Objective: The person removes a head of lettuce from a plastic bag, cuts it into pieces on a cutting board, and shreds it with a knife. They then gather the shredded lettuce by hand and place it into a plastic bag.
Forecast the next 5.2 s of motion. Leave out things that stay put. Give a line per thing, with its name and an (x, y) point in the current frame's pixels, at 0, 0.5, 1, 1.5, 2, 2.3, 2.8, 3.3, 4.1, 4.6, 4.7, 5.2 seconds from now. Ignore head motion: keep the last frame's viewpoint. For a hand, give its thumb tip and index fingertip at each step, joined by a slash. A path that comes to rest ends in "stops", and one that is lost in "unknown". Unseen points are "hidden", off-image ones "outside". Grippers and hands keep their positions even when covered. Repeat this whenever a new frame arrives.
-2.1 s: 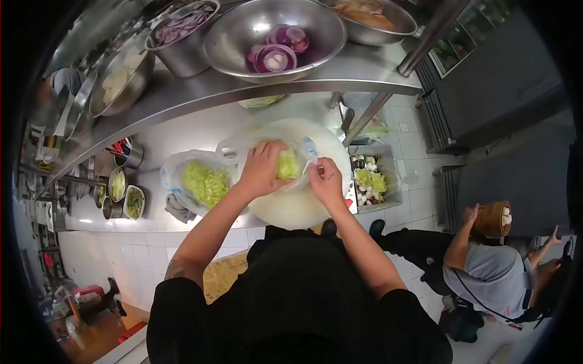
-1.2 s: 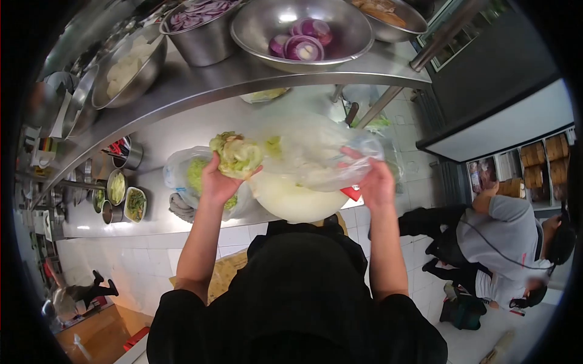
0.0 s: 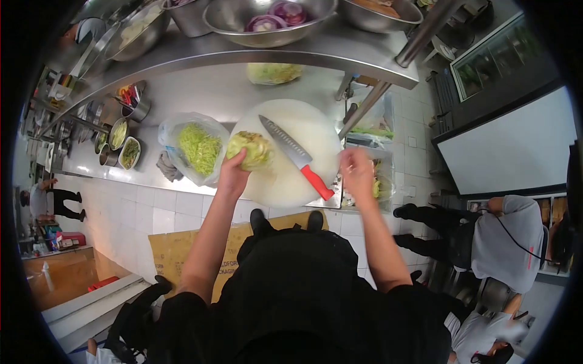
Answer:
red-handled chef's knife: (299, 158) (333, 168) (295, 151) (278, 142) (290, 176) (293, 179) (336, 186) (334, 188) (334, 177) (337, 182) (335, 177) (320, 159)
head of lettuce: (250, 150) (277, 137) (275, 146) (275, 147) (276, 148) (285, 142) (296, 136) (296, 136) (295, 137) (302, 154) (302, 156) (299, 159)
lettuce half with browned stem: hidden hidden hidden hidden hidden (261, 145) (255, 124) (260, 113) stops
left hand: (243, 149)/(246, 137) (277, 147)/(263, 119) (268, 148)/(255, 136) (267, 148)/(255, 138) (267, 148)/(255, 139) (265, 153)/(251, 136) (263, 134)/(248, 110) (261, 132)/(257, 89) (289, 138)/(269, 132) (297, 156)/(291, 141) (295, 156)/(289, 144) (290, 162)/(284, 152)
right hand: (341, 158)/(344, 152) (333, 192)/(335, 186) (300, 175)/(307, 168) (282, 163)/(290, 158) (296, 190)/(304, 191) (301, 201)/(310, 202) (338, 214)/(341, 213) (338, 215)/(341, 213) (337, 202)/(342, 199) (341, 208)/(346, 205) (338, 204)/(343, 200) (320, 183)/(325, 178)

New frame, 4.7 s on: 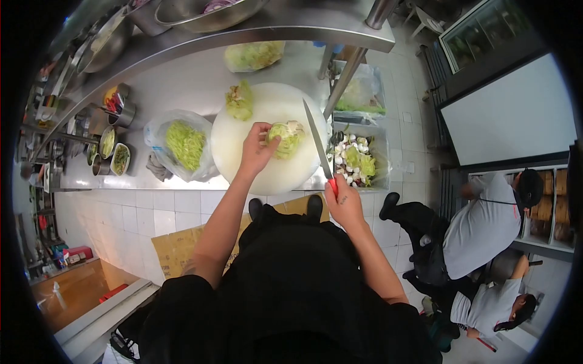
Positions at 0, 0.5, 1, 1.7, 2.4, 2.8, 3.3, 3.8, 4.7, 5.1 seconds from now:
red-handled chef's knife: (322, 157) (303, 139) (302, 143) (301, 170) (292, 162) (274, 139) (283, 156) (316, 185) (313, 196) (321, 162)
head of lettuce: (286, 138) (283, 142) (283, 143) (279, 143) (275, 141) (280, 141) (282, 141) (283, 142) (296, 130) (296, 130)
pale lettuce core: hidden hidden hidden hidden hidden hidden hidden (281, 123) (299, 105) (274, 107)
left hand: (278, 139)/(271, 128) (274, 146)/(267, 136) (274, 147)/(271, 134) (273, 147)/(268, 138) (269, 147)/(265, 139) (272, 148)/(265, 136) (271, 149)/(265, 140) (284, 129)/(276, 120) (302, 110)/(297, 110) (275, 102)/(271, 108)
right hand: (327, 185)/(333, 181) (305, 164)/(311, 159) (306, 162)/(310, 165) (303, 186)/(305, 194) (292, 178)/(294, 182) (285, 172)/(291, 169) (285, 180)/(293, 180) (321, 207)/(320, 208) (323, 218)/(327, 222) (325, 183)/(321, 184)

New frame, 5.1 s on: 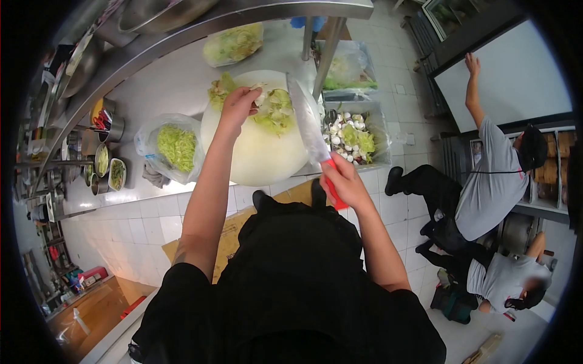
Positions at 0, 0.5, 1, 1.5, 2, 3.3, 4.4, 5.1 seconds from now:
red-handled chef's knife: (315, 144) (278, 138) (288, 152) (335, 178) (313, 163) (298, 154) (312, 161) (286, 159)
head of lettuce: (275, 111) (275, 111) (270, 117) (268, 120) (215, 132) (266, 140) (262, 148) (262, 152)
pale lettuce core: (259, 95) (237, 127) (317, 103) hidden hidden hidden hidden hidden
left hand: (260, 89)/(257, 96) (234, 121)/(237, 124) (307, 107)/(312, 96) (258, 116)/(270, 101) (217, 131)/(216, 112) (266, 141)/(257, 129) (250, 166)/(260, 156) (261, 169)/(267, 156)
right hand: (322, 165)/(319, 167) (284, 148)/(283, 154) (292, 161)/(292, 164) (344, 201)/(345, 207) (313, 184)/(314, 181) (311, 179)/(318, 178) (322, 187)/(325, 180) (306, 187)/(305, 175)

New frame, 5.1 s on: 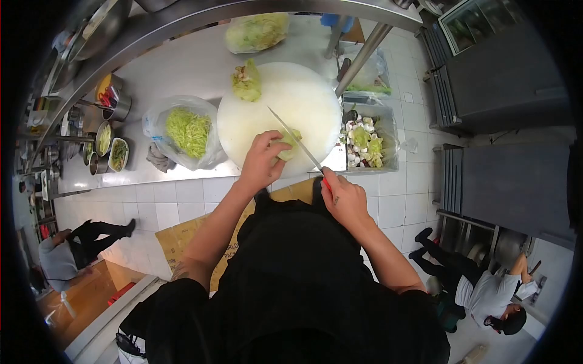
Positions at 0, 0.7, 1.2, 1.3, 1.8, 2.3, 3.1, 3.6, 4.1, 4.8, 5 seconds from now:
red-handled chef's knife: (308, 154) (304, 163) (339, 163) (315, 177) (342, 163) (337, 157) (338, 154) (340, 156) (340, 160) (328, 177) (326, 179)
head of lettuce: (288, 144) (254, 137) (246, 134) (238, 130) (228, 123) (231, 123) (257, 132) (268, 132) (270, 135) (274, 131) (277, 133)
left hand: (280, 161)/(289, 148) (253, 153)/(251, 140) (249, 149)/(246, 136) (241, 144)/(238, 132) (228, 138)/(219, 115) (234, 139)/(227, 114) (254, 158)/(252, 123) (267, 149)/(261, 124) (264, 143)/(264, 138) (255, 126)/(255, 125) (244, 126)/(247, 126)
right hand: (325, 184)/(326, 172) (317, 189)/(321, 184) (349, 193)/(353, 186) (337, 203)/(337, 194) (353, 194)/(355, 185) (347, 187)/(350, 176) (348, 183)/(351, 174) (347, 184)/(351, 176) (347, 189)/(350, 178) (347, 205)/(347, 198) (342, 204)/(341, 200)

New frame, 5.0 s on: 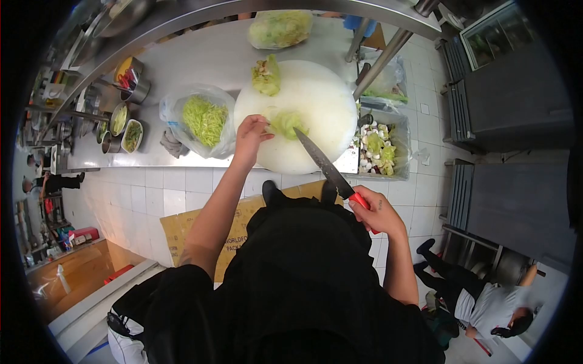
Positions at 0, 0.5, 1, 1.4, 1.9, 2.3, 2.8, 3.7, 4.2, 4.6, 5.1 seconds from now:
red-handled chef's knife: (336, 178) (357, 169) (356, 169) (356, 165) (355, 165) (341, 160) (325, 150) (322, 147) (319, 148) (317, 148) (314, 145)
head of lettuce: (291, 126) (291, 126) (292, 137) (292, 142) (294, 136) (297, 138) (305, 139) (304, 137) (305, 137) stops
left hand: (261, 119)/(263, 120) (308, 106)/(303, 86) (288, 153)/(290, 120) (284, 157)/(293, 123) (285, 149)/(299, 121) (284, 151)/(294, 132) (296, 151)/(305, 141) (296, 151)/(302, 142) stops
right hand: (350, 204)/(349, 200) (364, 196)/(362, 189) (361, 195)/(361, 188) (362, 194)/(364, 188) (362, 191)/(363, 186) (351, 188)/(355, 178) (344, 181)/(350, 179) (337, 174)/(343, 171) (331, 175)/(337, 171) (336, 178)/(341, 174) (330, 173)/(337, 170)

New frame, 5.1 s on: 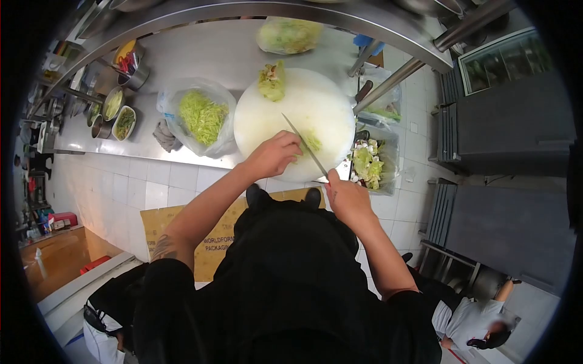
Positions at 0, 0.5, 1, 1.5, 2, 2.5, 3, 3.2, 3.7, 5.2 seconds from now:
left hand: (292, 160)/(299, 154) (291, 159)/(297, 155) (291, 160)/(294, 156) (291, 159)/(296, 155) (291, 160)/(292, 157) (289, 160)/(291, 157) stops

